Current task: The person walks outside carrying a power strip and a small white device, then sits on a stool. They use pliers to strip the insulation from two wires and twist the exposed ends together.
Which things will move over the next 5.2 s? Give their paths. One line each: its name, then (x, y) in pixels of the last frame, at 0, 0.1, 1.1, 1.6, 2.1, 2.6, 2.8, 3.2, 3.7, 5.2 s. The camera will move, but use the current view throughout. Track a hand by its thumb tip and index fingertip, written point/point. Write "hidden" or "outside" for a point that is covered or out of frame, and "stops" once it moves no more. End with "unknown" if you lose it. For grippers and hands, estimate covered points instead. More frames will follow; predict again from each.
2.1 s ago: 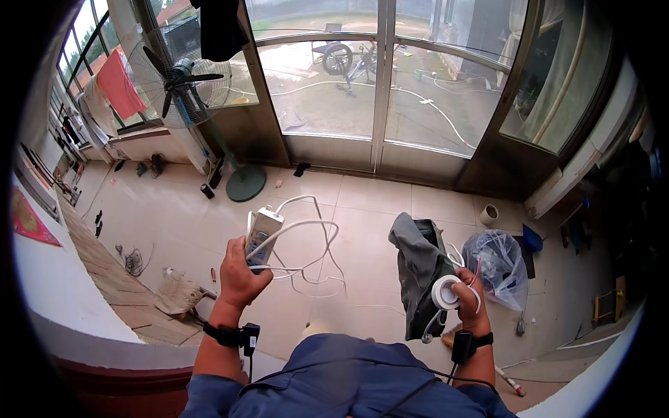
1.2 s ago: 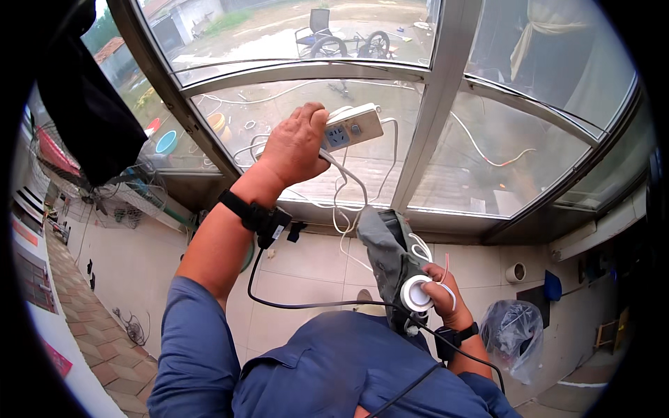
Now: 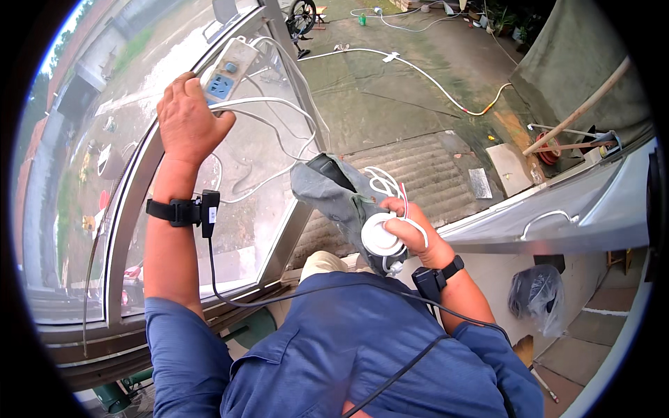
white power strip with cord: (221, 84) (196, 82) (265, 90) (309, 112) (334, 130) (369, 160) (367, 177) (353, 162) (322, 98) outside
grey canvas tool bag: (337, 199) (339, 176) (401, 92) (392, 64) (388, 50) (397, 52) (395, 53) (385, 48) (388, 36) outside
round white lamp socket: (383, 234) (387, 206) (427, 98) (416, 67) (409, 50) (410, 48) (409, 49) (402, 47) (403, 35) outside
white cable with plug and exposed wires: (385, 184) (387, 161) (435, 84) (420, 55) (405, 39) (405, 39) (405, 39) (397, 37) (403, 28) outside
metal-framed glass door: (183, 141) (178, 129) (210, 101) (237, 98) (294, 126) (339, 172) (344, 202) (329, 211) (329, 211) hidden
left hand: (217, 109)/(197, 83) (197, 103)/(177, 82) (267, 103)/(256, 93) (315, 120)/(301, 117) (345, 133)/(328, 136) (383, 161)/(365, 167) (382, 173)/(368, 184) (365, 159)/(357, 169) (328, 96)/(319, 101) outside
right hand: (388, 223)/(378, 216) (394, 196)/(385, 184) (430, 93)/(427, 90) (418, 60)/(414, 60) (410, 44)/(404, 45) (411, 43)/(404, 45) (410, 43)/(403, 45) (403, 41)/(397, 43) (404, 31)/(401, 32) outside

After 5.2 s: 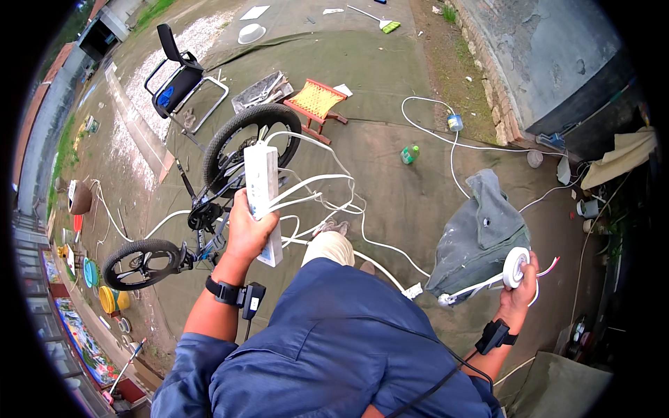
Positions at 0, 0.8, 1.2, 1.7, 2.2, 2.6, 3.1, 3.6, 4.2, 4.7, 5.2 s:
white power strip with cord: (263, 201) outside outside outside outside (312, 24) (313, 52) (319, 58) (324, 48) stops
grey canvas tool bag: (477, 240) (472, 49) (429, 13) (395, 0) (370, 12) (369, 26) (370, 51) (367, 56) (366, 52) (366, 48) (362, 54)
round white lamp socket: (515, 268) (511, 36) outside outside (389, 2) (384, 24) (383, 54) (373, 65) (362, 63) (360, 54) (351, 61)
white cable with plug and exposed wires: (481, 286) (484, 51) (435, 6) outside (377, 3) (380, 13) (383, 41) (377, 49) (373, 45) (370, 45) (367, 51)
left hand: (273, 211)/(257, 191) outside outside outside outside (310, 18)/(307, 17) (313, 48)/(313, 43) (317, 56)/(319, 50) (333, 42)/(333, 40) (350, 36)/(350, 37) (345, 47)/(346, 48)
right hand: (525, 264)/(524, 247) (503, 20)/(499, 19) outside outside outside (373, 5)/(374, 8) (374, 33)/(375, 36) (366, 42)/(367, 45) (359, 40)/(360, 42) stops

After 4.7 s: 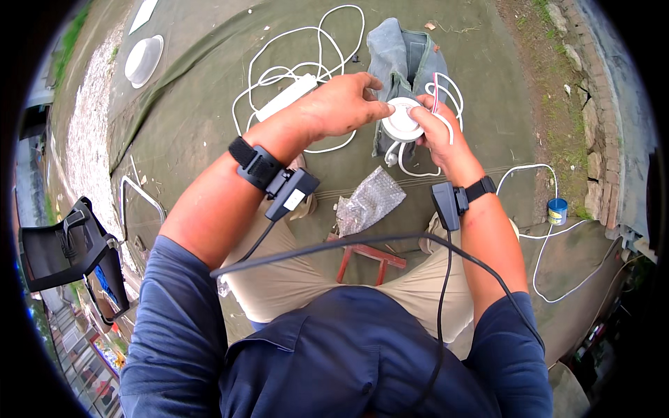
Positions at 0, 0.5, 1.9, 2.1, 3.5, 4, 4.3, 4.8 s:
grey canvas tool bag: (402, 71) (395, 93) (395, 93) (395, 93) (395, 93) (395, 93) (392, 76) (388, 101)
round white lamp socket: (402, 118) (371, 121) (360, 164) stops
white cable with plug and exposed wires: (443, 110) (436, 129) (413, 181) stops
left hand: (388, 110)/(374, 89) (363, 128)/(362, 116) (265, 96)/(263, 85) (206, 221)/(199, 221) (250, 330)/(239, 327) (337, 135)/(325, 123) (391, 93)/(388, 86) (382, 112)/(367, 104)
right hand: (412, 106)/(406, 105) (401, 113)/(402, 118) (518, 204)/(532, 189) (503, 300)/(516, 294) (476, 267)/(476, 257) (449, 131)/(448, 132) (407, 103)/(404, 99) (416, 121)/(417, 120)

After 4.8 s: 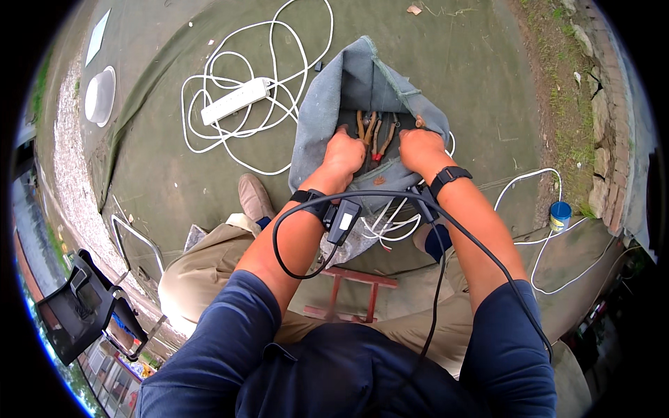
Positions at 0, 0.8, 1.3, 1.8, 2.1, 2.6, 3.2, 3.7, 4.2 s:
grey canvas tool bag: (370, 120) (362, 118) (359, 122) (310, 282) stops
green-handled wire stripping pliers: hidden hidden (368, 139) (363, 174) (364, 297) (351, 269) (367, 240) (367, 244) (366, 262)
left hand: (362, 142)/(344, 127) (359, 143)/(349, 130) (354, 138)/(347, 129) (323, 176)/(342, 123) (323, 276)/(333, 254) (374, 311)/(391, 287) (364, 277)/(361, 270) (367, 286)/(371, 274) (372, 300)/(374, 285)
right hand: (405, 146)/(406, 142) (373, 115)/(374, 124) (374, 118)/(368, 130) (373, 147)/(364, 148) (378, 319)/(346, 303) (362, 289)/(348, 268) (370, 266)/(371, 217) (362, 274)/(371, 252) (361, 292)/(356, 265)

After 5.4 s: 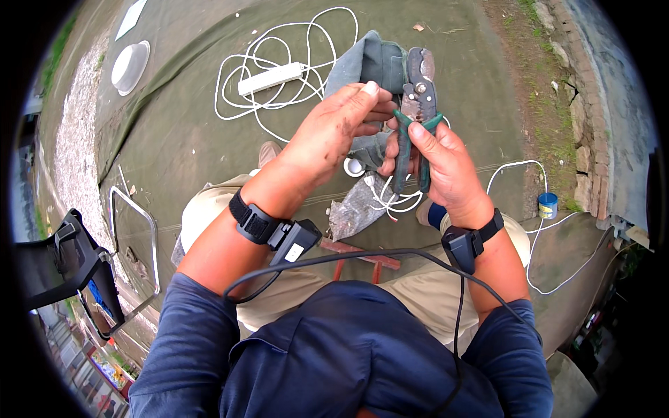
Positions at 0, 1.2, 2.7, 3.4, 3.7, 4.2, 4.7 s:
green-handled wire stripping pliers: (417, 115) (397, 122) (392, 118) (399, 114) (397, 118) (393, 122) (376, 114)
left hand: (372, 85)/(389, 98) (373, 89)/(409, 97) (370, 83)/(406, 88) (398, 135)/(410, 119) (403, 150)/(413, 136) (409, 174)/(428, 135) (403, 155)/(414, 137)

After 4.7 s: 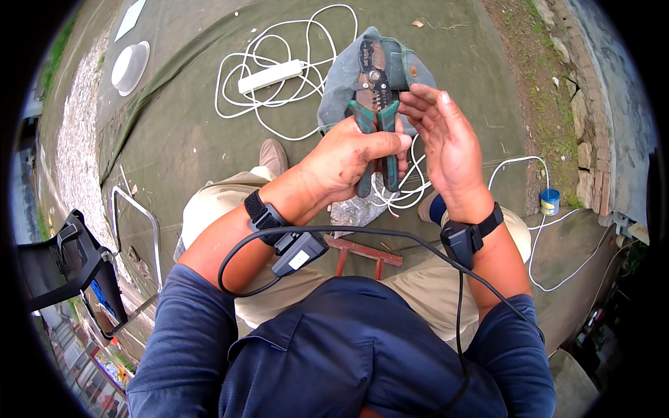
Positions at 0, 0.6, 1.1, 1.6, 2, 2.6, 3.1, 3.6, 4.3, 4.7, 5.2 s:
white cable with plug and exposed wires: (403, 186) (403, 186) (403, 186) (403, 186) (403, 186) (403, 186) (403, 186) (395, 149) (384, 154) (397, 157) (406, 159)
green-handled wire stripping pliers: (374, 110) (371, 109) (373, 108) (378, 114) (375, 112) (338, 85) (259, 90) (266, 86) (268, 90) (274, 88) (280, 85)
left hand: (402, 150)/(413, 132) (402, 142)/(405, 132) (405, 139)/(397, 139) (408, 146)/(407, 140) (400, 139)/(411, 127) (349, 106)/(382, 82) (241, 66)/(286, 37) (251, 64)/(290, 37) (257, 69)/(293, 41) unknown

